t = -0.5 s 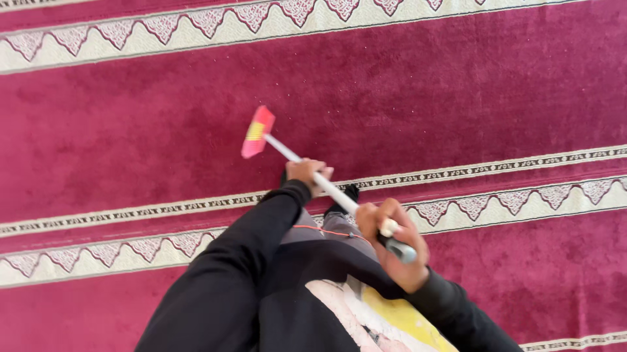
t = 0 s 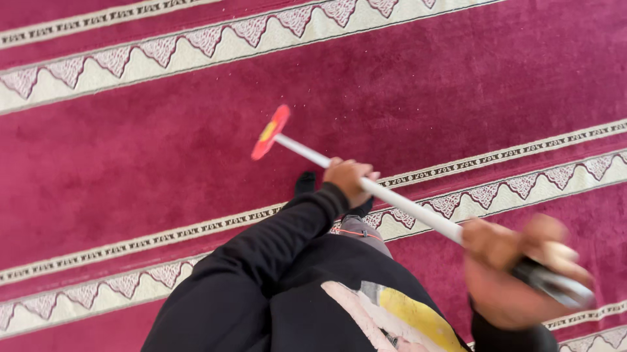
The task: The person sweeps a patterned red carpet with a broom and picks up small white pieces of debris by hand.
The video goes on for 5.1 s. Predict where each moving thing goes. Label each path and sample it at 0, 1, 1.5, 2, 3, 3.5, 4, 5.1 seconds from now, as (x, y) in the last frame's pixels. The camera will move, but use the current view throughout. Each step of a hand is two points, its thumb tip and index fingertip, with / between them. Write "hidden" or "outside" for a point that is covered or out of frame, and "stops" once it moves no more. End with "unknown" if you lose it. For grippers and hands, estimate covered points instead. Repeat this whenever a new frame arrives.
red broom with white handle: (372, 188) (364, 146) (358, 166) (430, 163) (369, 174) (405, 171) (435, 159) (440, 103)
small white piece of debris: (558, 254) (440, 206) (490, 207) outside (497, 198) (622, 287) (557, 252) outside
left hand: (376, 177)/(363, 184) (372, 144)/(361, 149) (363, 165)/(354, 170) (425, 162)/(410, 166) (360, 169)/(350, 175) (406, 167)/(393, 171) (433, 155)/(419, 159) (417, 111)/(406, 116)
right hand: (565, 255)/(534, 260) (449, 209)/(428, 210) (507, 212)/(477, 222) outside/(604, 255) (512, 195)/(496, 203) (617, 275)/(583, 282) (571, 254)/(535, 253) outside/(616, 135)

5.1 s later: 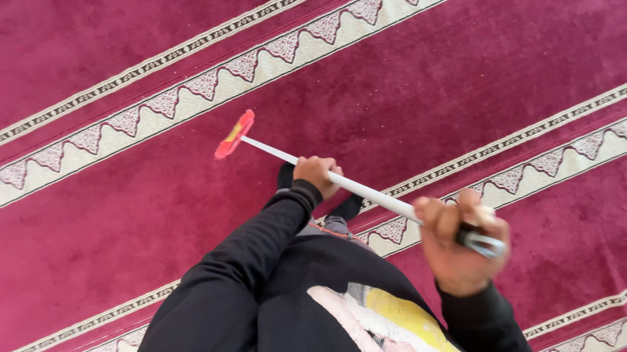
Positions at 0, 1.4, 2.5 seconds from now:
red broom with white handle: (338, 180) (366, 129) (430, 145)
small white piece of debris: (484, 214) (535, 234) (512, 206)
left hand: (340, 170)/(331, 177) (379, 129)/(370, 132) (430, 145)/(417, 145)
right hand: (491, 214)/(470, 226) (528, 234)/(492, 230) (527, 207)/(499, 211)

